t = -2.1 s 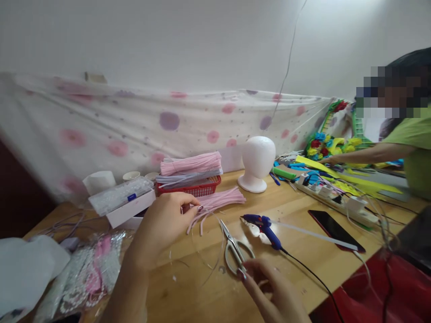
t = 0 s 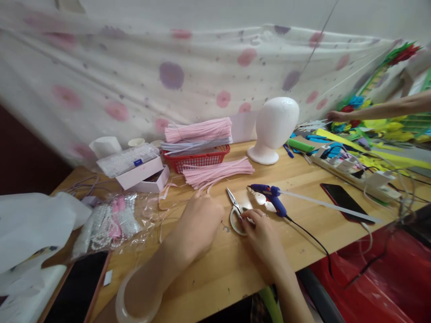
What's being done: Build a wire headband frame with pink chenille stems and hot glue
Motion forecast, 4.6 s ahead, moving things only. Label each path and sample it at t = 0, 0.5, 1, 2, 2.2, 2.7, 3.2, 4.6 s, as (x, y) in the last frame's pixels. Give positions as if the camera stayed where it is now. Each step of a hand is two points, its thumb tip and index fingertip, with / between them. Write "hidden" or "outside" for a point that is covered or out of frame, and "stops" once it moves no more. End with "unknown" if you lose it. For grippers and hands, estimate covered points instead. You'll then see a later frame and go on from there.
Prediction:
wire headband frame: (185, 224) (190, 224) (190, 221) (188, 214) (185, 214) (185, 213) (186, 223) (183, 222)
blue hot glue gun: (271, 195) (271, 195) (268, 192) (253, 202) (237, 199) (242, 200) (270, 247) (257, 247)
left hand: (215, 216)/(219, 228) (235, 254)/(235, 262) (210, 246)/(210, 248) (202, 244)/(207, 241) (201, 245)/(208, 242) (192, 250)/(200, 245) (205, 261)/(206, 259) (204, 255)/(206, 256)
right hand: (244, 217)/(239, 219) (276, 203)/(289, 212) (263, 194)/(261, 195) (259, 203)/(249, 214) (243, 200)/(236, 210) (246, 202)/(242, 210) (257, 254)/(261, 261) (246, 254)/(251, 257)

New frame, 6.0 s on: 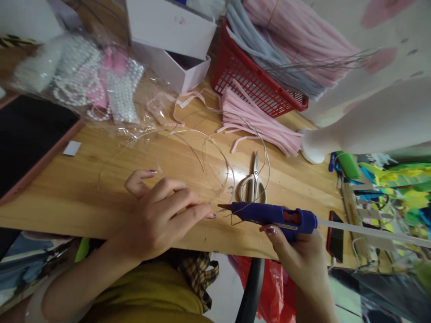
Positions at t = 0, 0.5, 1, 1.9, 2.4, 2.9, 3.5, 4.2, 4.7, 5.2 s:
wire headband frame: (214, 154) (215, 155) (214, 154) (212, 157) (210, 158) (224, 154) (225, 157) (223, 157) (211, 157) (207, 154)
blue hot glue gun: (276, 218) (277, 220) (281, 224) (291, 231) (280, 230) (292, 226) (272, 221) (285, 229) (288, 242) (284, 225)
left hand: (205, 207)/(209, 210) (208, 206)/(210, 208) (207, 205)/(212, 208) (208, 206)/(210, 207) (213, 207)/(216, 203) (226, 201)/(229, 200) (229, 196)/(231, 200) (224, 197)/(229, 202) (228, 202)/(232, 204) (226, 209)/(233, 208)
right hand: (264, 220)/(257, 224) (264, 222)/(255, 221) (258, 225)/(258, 226) (270, 228)/(269, 237) (268, 229)/(253, 240) (295, 235)/(258, 235) (281, 232)/(251, 231) (294, 240)/(254, 239) (277, 245)/(269, 242) (275, 230)/(267, 227)

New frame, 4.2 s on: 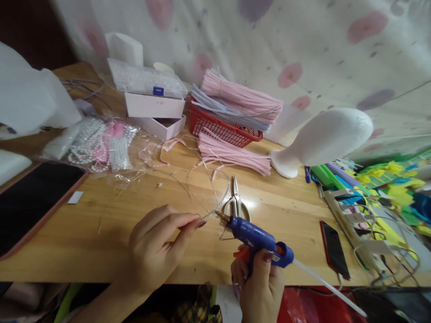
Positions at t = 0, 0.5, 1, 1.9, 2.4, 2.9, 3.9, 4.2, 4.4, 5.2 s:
wire headband frame: (193, 187) (186, 188) (183, 186) (178, 184) (177, 183) (180, 188) (194, 191) (195, 189) (194, 187) (190, 186)
blue hot glue gun: (258, 240) (267, 255) (260, 238) (256, 237) (250, 243) (255, 248) (265, 237) (262, 238) (258, 239) (262, 244)
left hand: (197, 218)/(201, 221) (203, 223)/(205, 223) (202, 229)/(208, 227) (201, 228)/(208, 225) (198, 224)/(205, 221) (201, 222)/(206, 222) (203, 236)/(210, 236) (203, 234)/(209, 231) (206, 234)/(208, 231) (203, 242)/(215, 239)
right hand: (262, 249)/(237, 258) (256, 260)/(254, 260) (251, 244)/(249, 245) (248, 241)/(247, 242) (240, 242)/(238, 245) (245, 255)/(237, 269) (263, 241)/(261, 269) (268, 240)/(256, 267) (270, 241)/(249, 261) unknown

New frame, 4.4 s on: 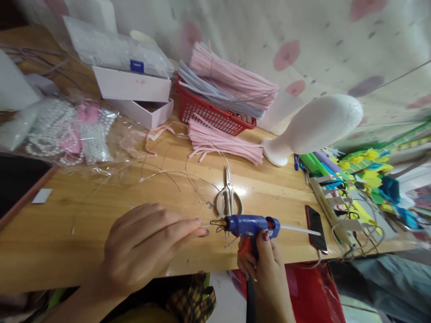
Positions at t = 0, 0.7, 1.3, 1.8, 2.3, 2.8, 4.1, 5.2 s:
wire headband frame: (183, 179) (178, 179) (183, 174) (180, 173) (182, 169) (181, 170) (167, 177) (178, 166)
blue hot glue gun: (251, 227) (254, 232) (258, 237) (260, 231) (263, 230) (266, 227) (311, 225) (284, 212)
left hand: (197, 229)/(200, 225) (194, 238)/(207, 233) (198, 242)/(202, 244) (202, 250)/(205, 242) (202, 236)/(208, 234) (198, 232)/(207, 229) (186, 216)/(189, 216) (182, 193)/(190, 190)

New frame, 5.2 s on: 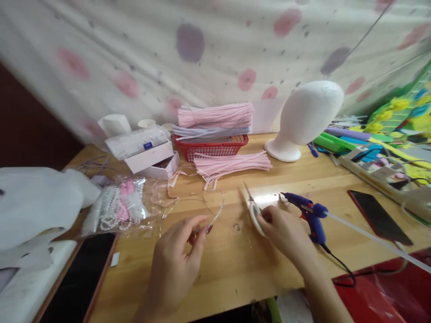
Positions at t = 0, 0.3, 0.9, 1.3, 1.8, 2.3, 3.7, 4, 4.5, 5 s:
wire headband frame: (193, 206) (190, 212) (194, 217) (192, 218) (192, 216) (195, 220) (189, 219) (191, 215) (189, 217) (193, 199)
white-handled scissors: (255, 209) (262, 211) (248, 200) (248, 200) (248, 200) (248, 200) (248, 200) (248, 200) (248, 200) (269, 212)
left hand: (203, 227)/(207, 222) (203, 229)/(212, 229) (230, 242)/(235, 244) (227, 241)/(236, 240) (223, 230)/(225, 240) (219, 231)/(221, 243) (229, 233)/(227, 243) (225, 238)/(225, 241) (215, 231)/(218, 234) (208, 215)/(208, 219)
right hand: (257, 213)/(263, 223) (265, 211)/(271, 222) (230, 209)/(221, 211) (231, 210)/(223, 213) (227, 208)/(224, 216) (222, 204)/(223, 212) (224, 215)/(220, 219) (221, 223)/(216, 232) (258, 217)/(256, 217) (264, 212)/(271, 223)

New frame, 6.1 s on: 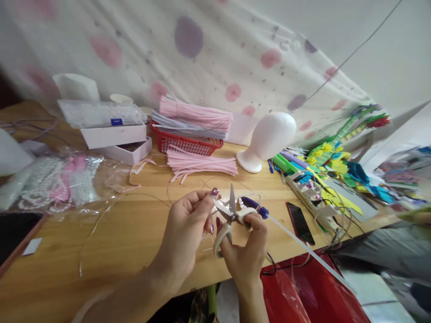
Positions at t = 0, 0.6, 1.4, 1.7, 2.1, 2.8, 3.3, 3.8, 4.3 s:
wire headband frame: (152, 206) (147, 201) (149, 171) (154, 173) (141, 180) (136, 180) (132, 179) (146, 208) (151, 197)
white-handled scissors: (232, 218) (225, 214) (185, 185) (166, 164) (220, 186) (220, 202) (214, 206) stops
left hand: (223, 192)/(217, 206) (218, 193)/(217, 200) (170, 167)/(164, 178) (133, 150)/(128, 170) (110, 163)/(110, 177) unknown
right hand: (225, 222)/(240, 218) (220, 221)/(234, 218) (193, 191)/(202, 194) (175, 165)/(185, 170) (211, 179)/(225, 191) (220, 200)/(222, 202) (218, 204)/(217, 207) (197, 209)/(179, 211) (176, 216)/(169, 222)

